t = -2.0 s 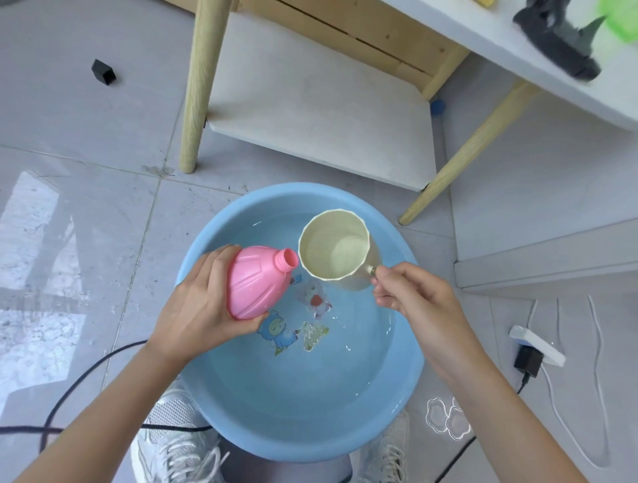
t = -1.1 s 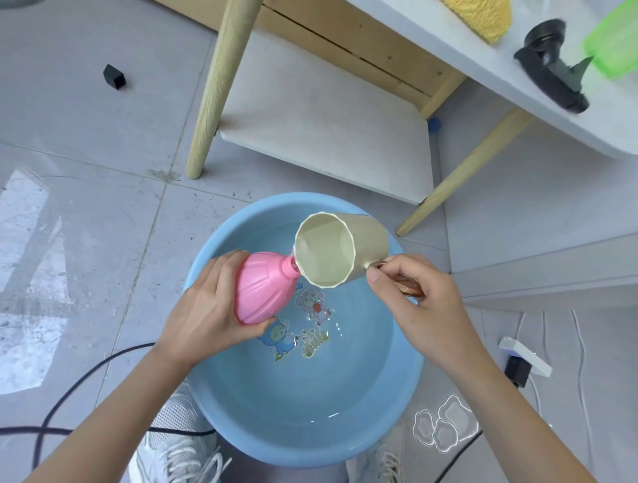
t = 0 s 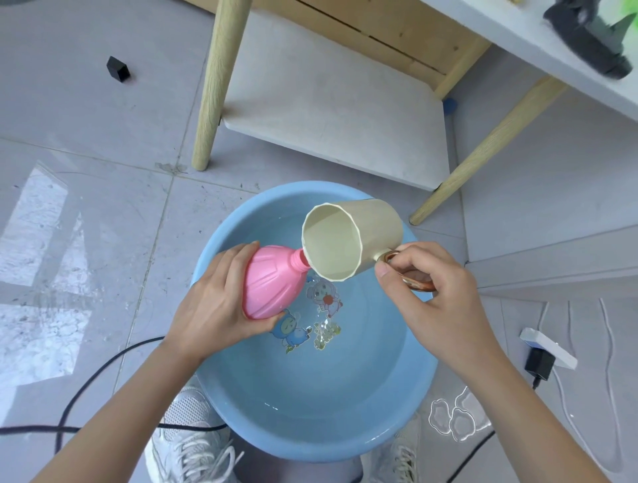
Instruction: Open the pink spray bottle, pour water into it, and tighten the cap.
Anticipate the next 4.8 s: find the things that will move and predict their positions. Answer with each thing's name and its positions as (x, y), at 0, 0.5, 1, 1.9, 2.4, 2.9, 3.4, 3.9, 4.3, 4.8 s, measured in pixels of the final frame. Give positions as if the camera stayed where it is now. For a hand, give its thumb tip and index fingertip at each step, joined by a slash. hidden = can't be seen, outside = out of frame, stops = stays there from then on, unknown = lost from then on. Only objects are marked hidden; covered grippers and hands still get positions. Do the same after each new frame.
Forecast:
cream cup with copper ring handle: (352, 238) (355, 238) (355, 238) (353, 235) (353, 234) (352, 233) (350, 231) (348, 231) (347, 231) (383, 222)
right hand: (379, 267)/(386, 283) (384, 268)/(388, 285) (380, 269)/(387, 286) (377, 272)/(388, 284) (376, 273)/(386, 286) (373, 275)/(384, 287) (373, 276)/(384, 288) (369, 280)/(381, 287) (366, 285)/(377, 290) (399, 257)/(407, 267)

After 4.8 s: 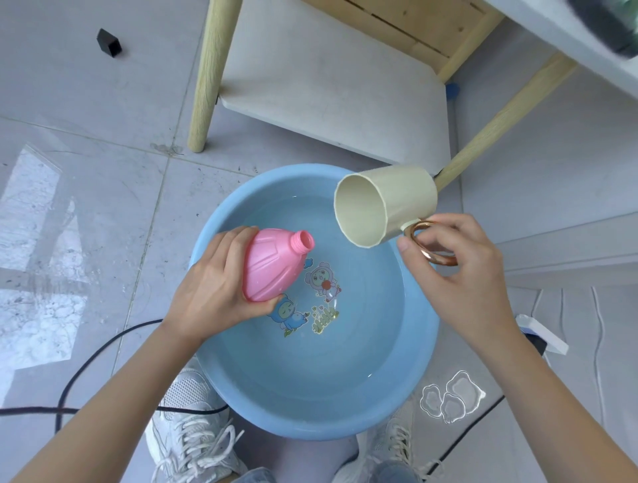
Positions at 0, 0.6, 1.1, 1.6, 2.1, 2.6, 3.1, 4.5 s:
cream cup with copper ring handle: (385, 204) (366, 255) (380, 253) (358, 226) (349, 216) (349, 212) (348, 210) (363, 245)
right hand: (400, 240)/(408, 250) (367, 275)/(377, 283) (393, 267)/(399, 285) (393, 247)/(393, 271) (374, 248)/(381, 261) (374, 249)/(383, 263) (373, 251)/(383, 262) (365, 274)/(362, 280)

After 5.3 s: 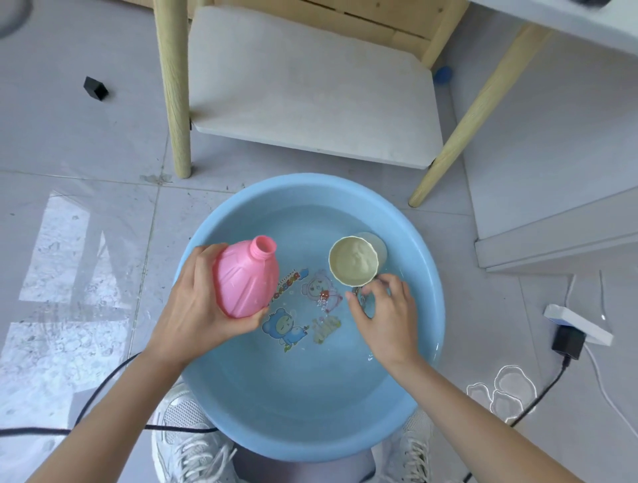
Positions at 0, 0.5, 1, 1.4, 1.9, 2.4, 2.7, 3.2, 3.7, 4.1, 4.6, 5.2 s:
pink spray bottle body: (245, 278) (261, 275) (327, 291) hidden hidden hidden hidden hidden hidden hidden hidden hidden
black trigger spray head: (592, 2) (592, 2) (592, 2) (592, 2) (592, 2) (592, 2) outside outside hidden hidden hidden hidden
left hand: (269, 314)/(229, 246) (300, 326)/(242, 236) outside/(268, 155) unknown
right hand: (351, 292)/(363, 300) (331, 281)/(324, 269) (395, 326)/(409, 218) unknown

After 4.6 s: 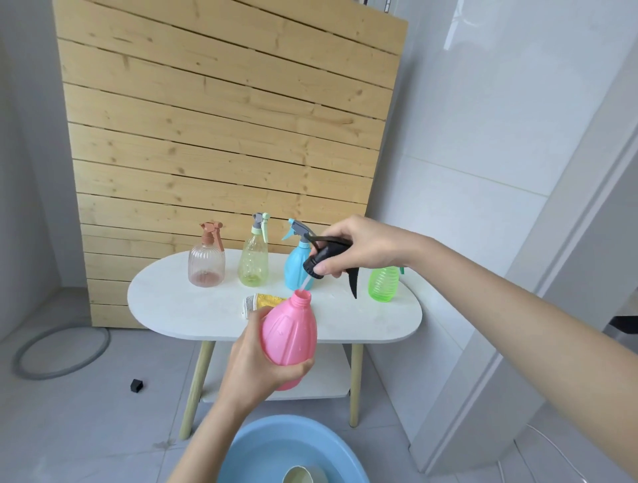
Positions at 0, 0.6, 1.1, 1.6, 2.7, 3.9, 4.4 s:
black trigger spray head: (333, 258) (321, 266) (312, 270) (314, 274) (319, 273) (289, 265) (303, 266)
left hand: (313, 366)/(282, 314) (320, 361)/(288, 308) (316, 359)/(282, 310) stops
right hand: (316, 271)/(320, 262) (307, 280)/(304, 274) (300, 287)/(295, 279) (294, 246)/(298, 273) (300, 286)/(300, 261) (287, 293)/(297, 265) (284, 297)/(307, 268)

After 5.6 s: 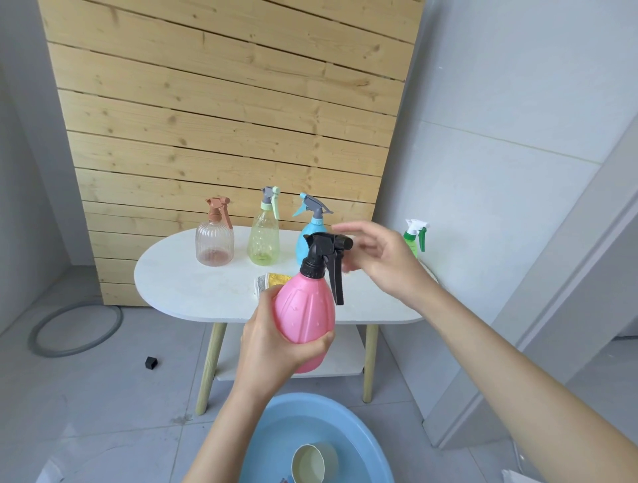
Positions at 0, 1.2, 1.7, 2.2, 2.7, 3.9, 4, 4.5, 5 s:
pink spray bottle body: (304, 320) (304, 324) (313, 326) (318, 319) (336, 335) (362, 265) stops
black trigger spray head: (326, 256) (307, 251) (306, 249) (311, 242) (333, 253) (374, 216) (371, 217) (367, 216) (365, 219)
left hand: (334, 338)/(292, 289) (338, 343)/(295, 290) (342, 346)/(307, 293) (351, 340)/(309, 282) (366, 354)/(314, 291) (376, 276)/(362, 250) (371, 274)/(359, 248) (371, 268)/(357, 244) (373, 270)/(359, 242)
right hand: (340, 245)/(329, 230) (312, 270)/(311, 234) (307, 268)/(307, 242) (309, 258)/(320, 238) (331, 267)/(339, 259) (370, 218)/(373, 209) (368, 218)/(371, 210) (365, 215)/(365, 209) (370, 217)/(363, 210)

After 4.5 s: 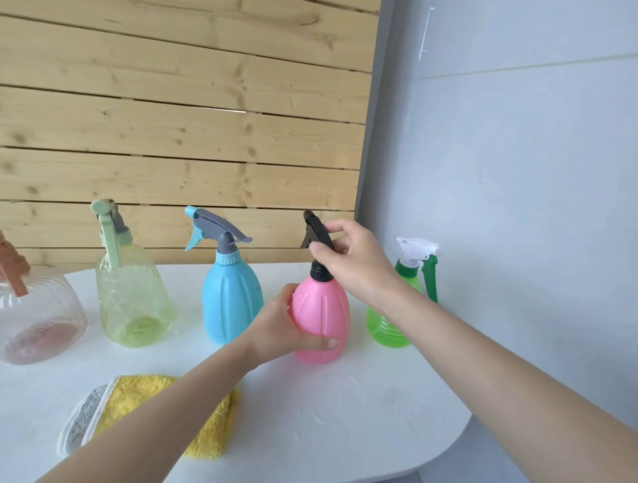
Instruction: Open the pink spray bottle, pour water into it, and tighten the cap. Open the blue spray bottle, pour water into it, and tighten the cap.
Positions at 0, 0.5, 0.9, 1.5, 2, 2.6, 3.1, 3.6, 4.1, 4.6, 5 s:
pink spray bottle body: (320, 319) (323, 318) (327, 307) (334, 306) (326, 312) stops
black trigger spray head: (318, 242) (317, 246) (317, 255) (340, 255) (339, 250) stops
blue spray bottle: (232, 296) (232, 296) (232, 296) (232, 296) (232, 296) (226, 293) (219, 271) hidden hidden hidden hidden
left hand: (336, 343)/(314, 290) (341, 346)/(317, 286) (359, 321)/(305, 288) (340, 326)/(308, 276) (336, 318)/(303, 269) (251, 292)/(193, 261) (246, 296)/(199, 246) unknown
right hand: (313, 241)/(314, 228) (325, 244)/(311, 229) (320, 228)/(319, 229) (331, 259)/(338, 222) (384, 246)/(366, 225) (221, 232)/(225, 202) (219, 214)/(214, 209) unknown

